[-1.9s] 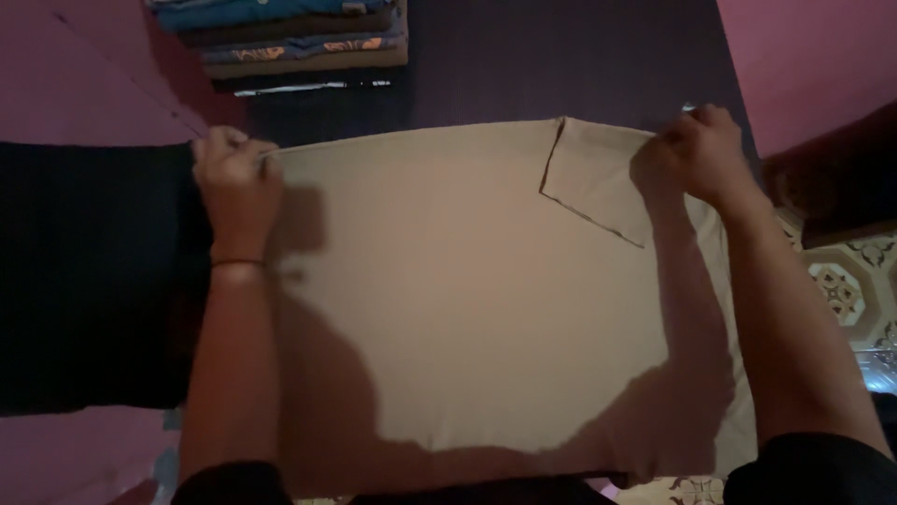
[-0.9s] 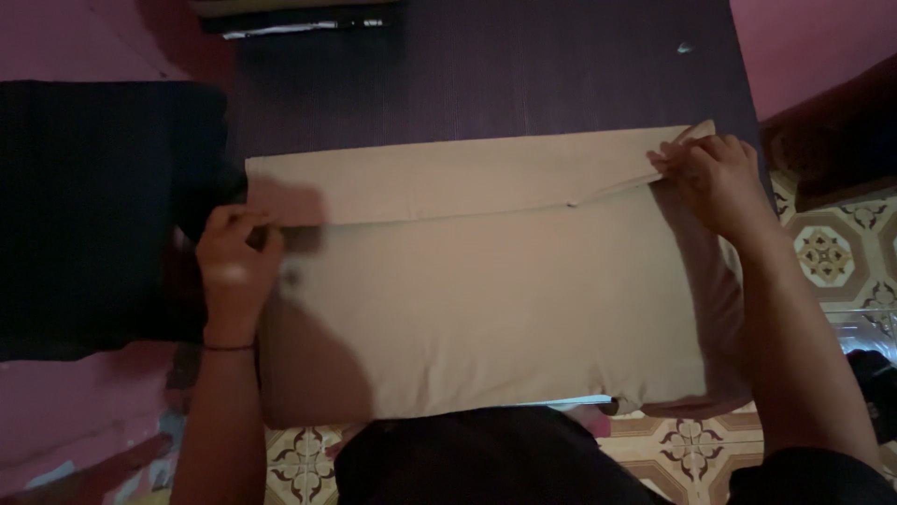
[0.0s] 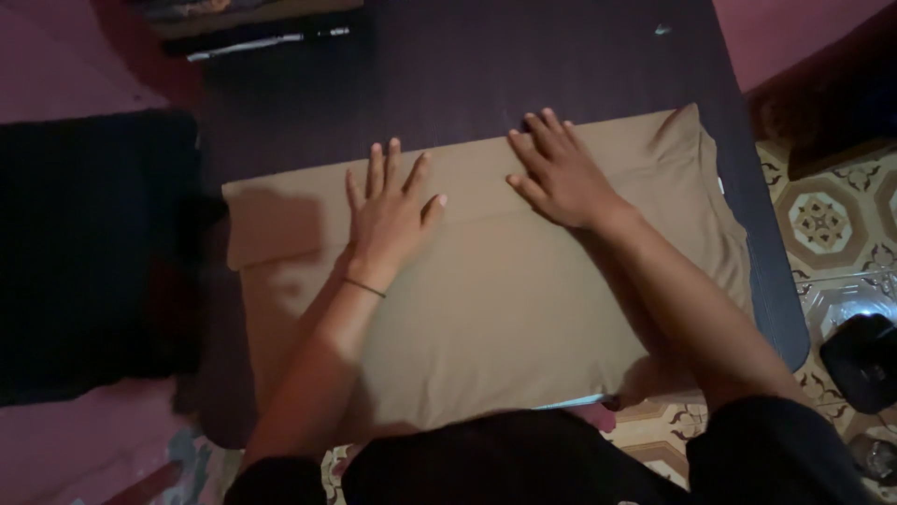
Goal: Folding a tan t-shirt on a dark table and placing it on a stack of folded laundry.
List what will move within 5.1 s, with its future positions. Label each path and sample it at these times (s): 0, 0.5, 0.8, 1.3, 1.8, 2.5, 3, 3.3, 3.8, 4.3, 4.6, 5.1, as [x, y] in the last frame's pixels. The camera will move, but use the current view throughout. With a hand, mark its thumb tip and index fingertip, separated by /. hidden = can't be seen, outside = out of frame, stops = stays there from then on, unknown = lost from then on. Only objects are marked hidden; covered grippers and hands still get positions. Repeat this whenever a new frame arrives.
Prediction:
tan t-shirt: [491, 274] [475, 274] [474, 277] [475, 265] [474, 258] [482, 255] [486, 254] [481, 227] [464, 153] [460, 147] [466, 141] [450, 136]
left hand: [442, 199]/[429, 155] [503, 187]/[503, 154] [613, 172]/[621, 139] [590, 157]/[598, 128] [409, 178]/[395, 133] [353, 175]/[324, 137] [348, 183]/[306, 150] [342, 151]/[301, 116] [327, 83]/[286, 45] [347, 112]/[321, 74] [385, 191]/[369, 142] [426, 205]/[413, 154]
right hand: [511, 177]/[514, 132] [638, 146]/[655, 129] [676, 124]/[682, 140] [662, 110]/[659, 111] [501, 160]/[510, 113] [532, 148]/[548, 101] [543, 157]/[566, 113] [539, 128]/[563, 83] [526, 53]/[545, 10] [522, 90]/[527, 55] [553, 174]/[556, 128] [582, 209]/[586, 156]

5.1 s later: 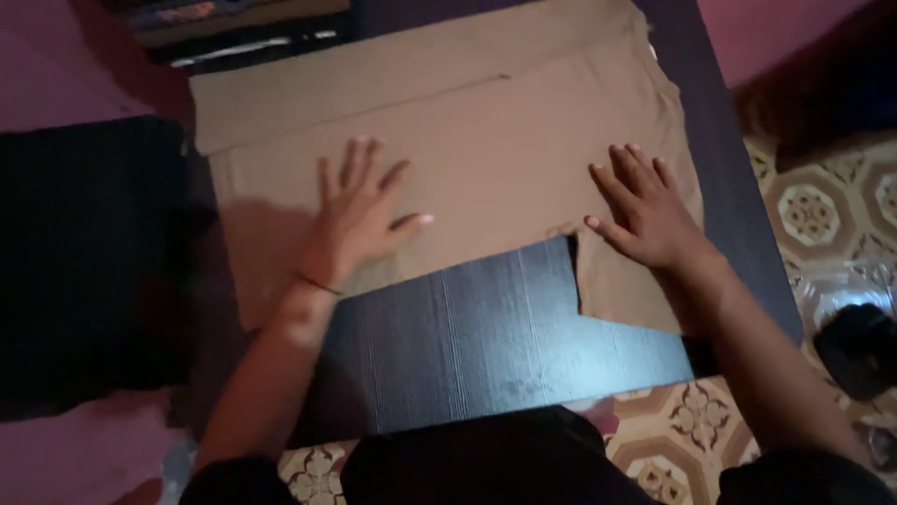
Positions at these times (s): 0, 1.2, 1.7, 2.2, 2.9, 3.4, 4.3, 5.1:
tan t-shirt: [448, 147] [421, 152] [450, 153] [480, 153] [453, 148] [446, 144] [446, 142] [450, 135]
left hand: [424, 221]/[409, 167] [548, 283]/[555, 277] [590, 240]/[592, 230] [574, 174]/[561, 174] [590, 229]/[595, 188] [574, 227]/[572, 180] [355, 243]/[317, 191] [321, 244]/[277, 195]
right hand: [588, 224]/[592, 167] [660, 280]/[631, 256] [699, 199]/[688, 182] [631, 128]/[637, 113] [594, 135]/[600, 113] [591, 165]/[597, 115] [579, 160]/[587, 109] [582, 171]/[593, 119]

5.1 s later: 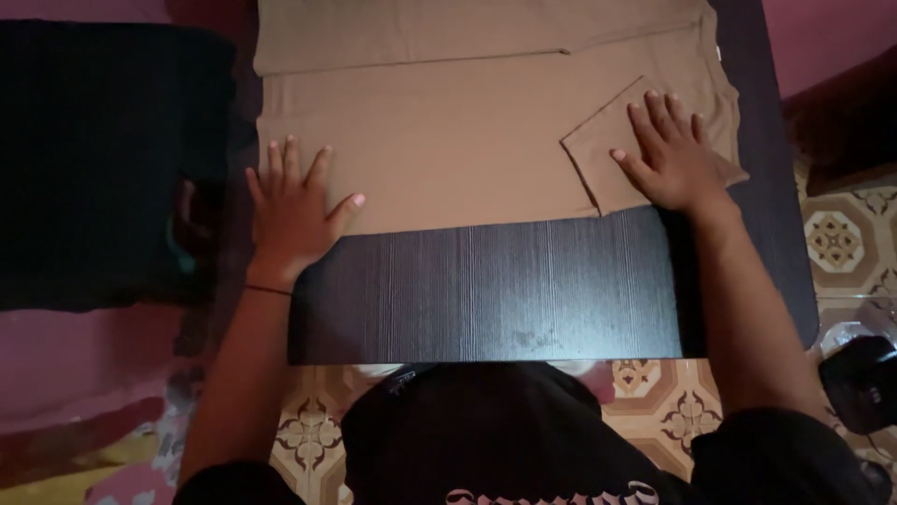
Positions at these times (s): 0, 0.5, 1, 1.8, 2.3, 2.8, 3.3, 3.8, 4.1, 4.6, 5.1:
tan t-shirt: [493, 105] [508, 91] [512, 81] [502, 66] [499, 74] [495, 73] [499, 71] [499, 69] [498, 71] [502, 86] [510, 78]
left hand: [359, 199]/[323, 149] [324, 223]/[323, 201] [302, 191]/[294, 185] [277, 82]/[272, 77] [304, 113]/[263, 97] [288, 106]/[282, 82] [404, 134]/[392, 99] [420, 148]/[392, 90] [431, 155]/[393, 90] [442, 174]/[410, 121] [359, 128]/[349, 115]
right hand: [620, 154]/[637, 104] [695, 183]/[677, 157] [717, 180]/[713, 165] [718, 88]/[722, 78] [719, 89]/[747, 69] [749, 69]/[761, 64] [640, 100]/[644, 89] [653, 89]/[664, 80] [558, 135]/[570, 78] [587, 127]/[585, 76] [559, 76]/[553, 62]

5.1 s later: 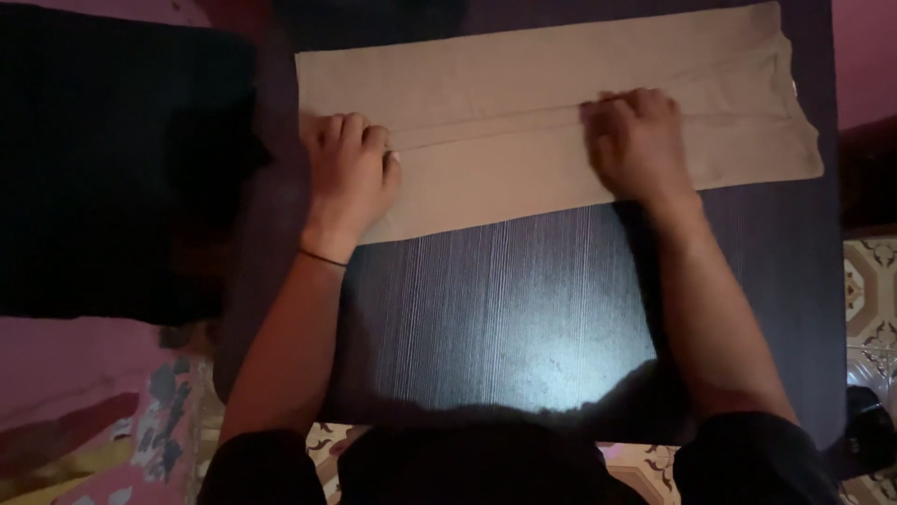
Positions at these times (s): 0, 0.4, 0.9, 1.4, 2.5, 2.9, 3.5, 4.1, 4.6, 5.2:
tan t-shirt: [547, 123] [551, 120] [551, 119] [550, 119] [557, 128] [554, 134] [569, 133] [582, 129] [577, 133] [586, 140]
left hand: [391, 156]/[383, 143] [368, 159]/[355, 151] [359, 150]/[347, 148] [352, 155]/[343, 137] [403, 216]/[362, 121] [420, 189]/[406, 135] [460, 219]/[447, 167] [380, 162]/[371, 130] [367, 133]/[353, 114] [386, 143]/[366, 135]
right hand: [595, 125]/[591, 111] [670, 119]/[668, 108] [695, 115]/[699, 105] [681, 115]/[688, 104] [666, 130]/[712, 93] [597, 137]/[621, 89] [593, 122]/[610, 79] [493, 243]/[491, 175] [448, 294]/[458, 248] [445, 280]/[449, 245]

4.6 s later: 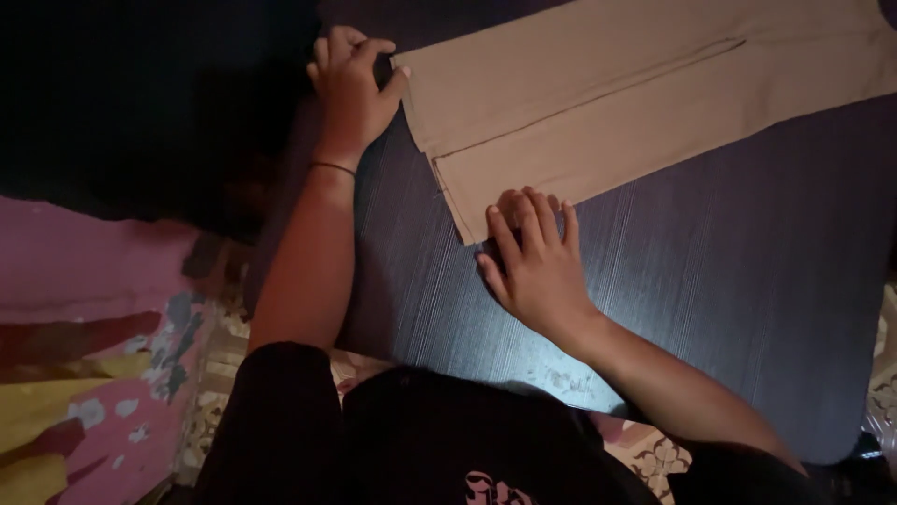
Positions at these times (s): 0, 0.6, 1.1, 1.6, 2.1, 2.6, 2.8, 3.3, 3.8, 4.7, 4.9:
tan t-shirt: [645, 87] [653, 97] [614, 109] [653, 90] [647, 94] [648, 79] [642, 79] [609, 84] [609, 83] [603, 91] [603, 93]
left hand: [405, 70]/[392, 48] [424, 84]/[404, 73] [355, 109]/[351, 93] [495, 9]/outside [598, 24]/outside [536, 48]/[540, 5] [495, 55]/[483, 38] [499, 154]/[469, 156] [547, 161]/[544, 94] [539, 228]/[534, 114] [538, 227]/[534, 113]
right hand: [480, 254]/[495, 206] [477, 239]/[486, 202] [457, 282]/[441, 260] [599, 188]/[585, 188] [690, 137]/[663, 132] [661, 131]/[683, 117] [659, 135]/[678, 112] [667, 106]/[701, 70] [574, 163]/[601, 119] [602, 210]/[658, 125] [571, 222]/[621, 132]

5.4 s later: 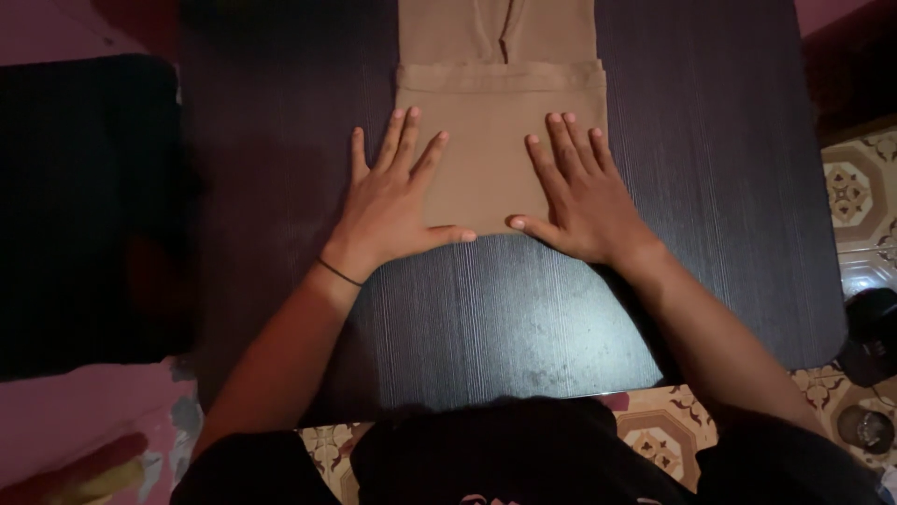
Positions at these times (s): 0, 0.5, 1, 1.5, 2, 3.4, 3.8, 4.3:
left hand: [470, 242]/[441, 136] [450, 205]/[430, 140] [413, 181]/[402, 147] [397, 221]/[400, 178] [398, 232]/[398, 190] [456, 228]/[441, 150] [385, 184]/[406, 158] [390, 193]/[398, 182]
right hand: [511, 225]/[531, 137] [523, 214]/[533, 142] [576, 177]/[600, 156] [583, 206]/[591, 170] [589, 213]/[594, 191] [534, 212]/[542, 137] [607, 202]/[572, 153] [614, 203]/[571, 174]

